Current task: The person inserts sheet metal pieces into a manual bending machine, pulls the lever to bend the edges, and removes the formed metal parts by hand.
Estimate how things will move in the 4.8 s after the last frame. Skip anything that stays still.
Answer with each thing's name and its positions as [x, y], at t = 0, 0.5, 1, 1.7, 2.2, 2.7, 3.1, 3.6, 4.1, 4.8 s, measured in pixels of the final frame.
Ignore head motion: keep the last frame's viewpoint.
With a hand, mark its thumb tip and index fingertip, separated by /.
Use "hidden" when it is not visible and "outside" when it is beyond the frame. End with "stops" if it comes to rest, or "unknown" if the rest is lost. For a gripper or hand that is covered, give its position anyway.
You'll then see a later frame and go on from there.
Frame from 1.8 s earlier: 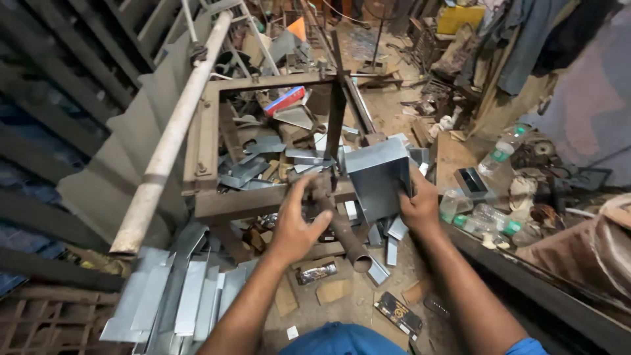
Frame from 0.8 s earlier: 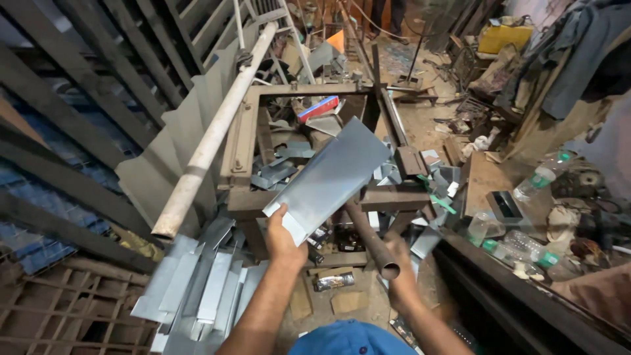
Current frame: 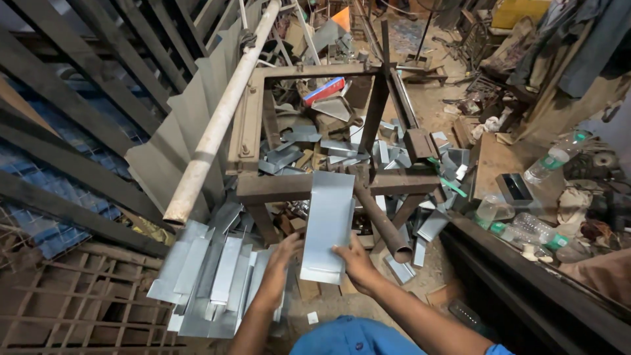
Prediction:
folded galvanized sheet metal tray: [328, 227] [318, 242] [328, 240] [354, 233] [355, 231] [357, 231] [357, 230] [355, 226] [356, 220] [353, 219]
rusty pipe lever of the bending machine: [381, 222] [381, 222] [377, 137] [360, 86] [360, 84] [361, 82] [363, 83] [364, 78] [363, 81] [364, 84]
left hand: [287, 245]/[296, 235] [295, 243]/[300, 242] [313, 237]/[316, 244] [339, 226]/[335, 231] [340, 226]/[342, 231] [343, 225]/[344, 228] [342, 222]/[341, 231] [342, 219]/[341, 224] [342, 209]/[336, 214] [340, 211]/[337, 211]
right hand: [335, 248]/[336, 230] [356, 268]/[381, 230] [376, 115]/[390, 98] [352, 119]/[372, 78] [351, 116]/[371, 76] [351, 113]/[372, 73] [354, 115]/[374, 76] [353, 114]/[375, 74] [353, 119]/[375, 76] [356, 124]/[377, 89]

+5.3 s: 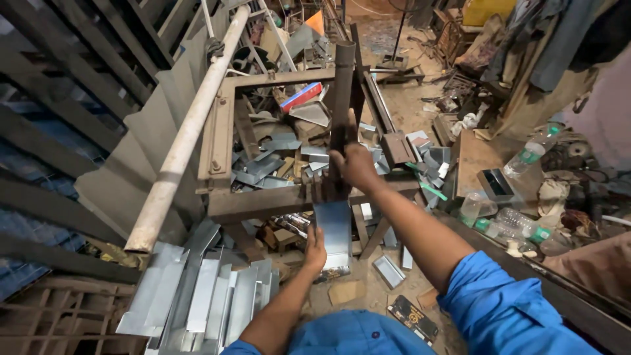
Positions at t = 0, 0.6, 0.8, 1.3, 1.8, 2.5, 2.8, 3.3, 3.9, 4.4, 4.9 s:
rusty pipe lever of the bending machine: [341, 110] [344, 122] [342, 130] [342, 131] [346, 124] [341, 115] [341, 115] [344, 119] [343, 116] [343, 125] [342, 129]
right hand: [331, 154]/[346, 160] [358, 33]/[348, 59] [348, 47]/[342, 67] [345, 51]/[336, 69] [355, 41]/[344, 60] [350, 30]/[338, 52] [348, 32]/[336, 53] [351, 34]/[340, 55] [351, 32]/[339, 55] [356, 43]/[345, 62] [358, 47]/[346, 64]

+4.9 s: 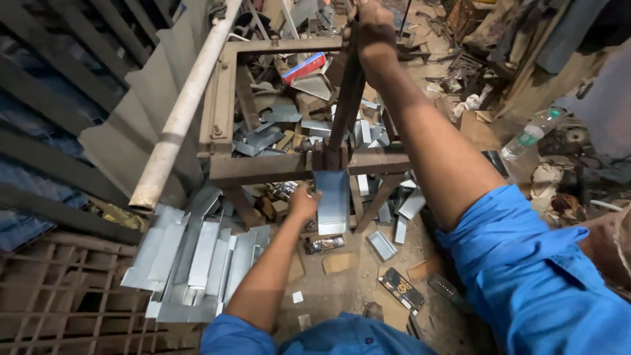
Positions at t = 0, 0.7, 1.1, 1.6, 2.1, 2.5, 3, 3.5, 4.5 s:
folded galvanized sheet metal tray: [331, 199] [330, 223] [330, 223] [330, 223] [330, 223] [330, 223] [324, 183] [332, 176] [329, 166]
rusty pipe lever of the bending machine: [347, 89] [346, 102] [360, 122] [366, 146] [357, 189] [365, 182] [358, 157] [352, 100] [349, 89]
left hand: [322, 191]/[308, 185] [377, 34]/[380, 20] [386, 79]/[379, 66] [386, 122]/[380, 107] [383, 214]/[382, 202] [394, 211]/[393, 189] [399, 153]/[392, 156] [389, 36]/[386, 46] [377, 1]/[379, 19]
right hand: [369, 2]/[356, 20] [366, 36]/[364, 30] [367, 83]/[362, 84] [366, 121]/[360, 122] [363, 202]/[356, 206] [395, 211]/[404, 189] [316, 214]/[321, 202] [326, 218]/[330, 204] [329, 203]/[331, 192]

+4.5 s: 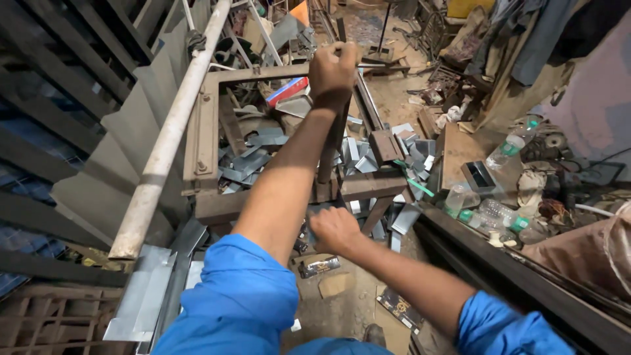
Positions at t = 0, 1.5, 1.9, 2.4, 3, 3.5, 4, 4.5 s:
rusty pipe lever of the bending machine: [331, 128] [332, 121] [331, 123] [333, 121] [327, 116] stops
left hand: [351, 44]/[356, 59] [349, 36]/[351, 48] [348, 41]/[347, 48] [350, 44]/[347, 50] [340, 32]/[342, 50] [340, 27]/[343, 42] stops
right hand: [321, 242]/[323, 230] [320, 235]/[320, 218] [322, 234]/[320, 218] [320, 233]/[318, 220] [317, 242]/[307, 215] [320, 240]/[315, 221] [317, 241]/[311, 220] [330, 247]/[321, 218]

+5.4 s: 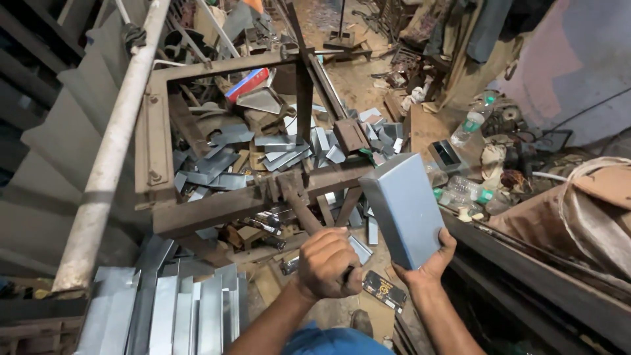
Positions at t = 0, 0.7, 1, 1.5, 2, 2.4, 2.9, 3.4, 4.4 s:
folded galvanized sheet metal tray: [405, 210] [394, 214] [399, 217] [400, 229] [395, 223] [397, 220] [398, 206] [383, 227] [381, 260]
rusty pipe lever of the bending machine: [311, 223] [312, 228] [312, 227] [315, 231] [315, 230] [313, 232] [313, 231] [311, 229] [317, 234]
left hand: [359, 264]/[351, 263] [356, 271]/[347, 270] [355, 273]/[348, 270] [355, 276]/[349, 274] [357, 275]/[352, 271] [353, 276]/[346, 269] [353, 277]/[346, 274] [350, 277]/[343, 271] [357, 276]/[347, 273]
right hand: [443, 228]/[421, 213] [440, 232]/[413, 211] [445, 250]/[429, 205] [436, 266]/[431, 220] [423, 244]/[427, 212] [390, 232]/[421, 200] [382, 237]/[419, 201] [383, 244]/[434, 198] [401, 242]/[392, 239]

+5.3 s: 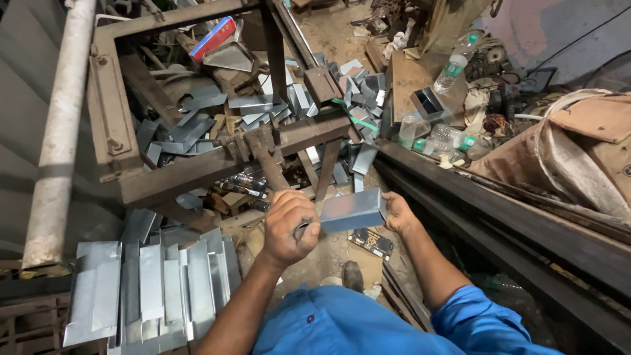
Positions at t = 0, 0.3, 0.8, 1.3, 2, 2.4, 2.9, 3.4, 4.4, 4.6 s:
folded galvanized sheet metal tray: [353, 210] [356, 208] [357, 211] [358, 213] [362, 210] [391, 257] [405, 175] hidden hidden hidden
rusty pipe lever of the bending machine: [278, 182] [278, 180] [279, 182] [278, 181] [280, 182] [277, 182] [278, 181] [277, 179] [269, 188] [265, 184]
left hand: [320, 221]/[312, 218] [319, 222]/[311, 220] [320, 224]/[312, 222] [321, 224]/[311, 219] [318, 224]/[310, 219] [316, 221]/[309, 219] [317, 221]/[310, 219] [319, 218]/[313, 211] [248, 256]/[227, 234] [205, 279]/[184, 266]
right hand: [381, 193]/[367, 196] [385, 193]/[373, 196] [387, 195]/[375, 199] [386, 195]/[375, 198] [388, 199]/[380, 199] [388, 241]/[395, 238] [400, 175]/[421, 144] [395, 160]/[386, 150] [286, 246]/[263, 227] [286, 228]/[270, 216]

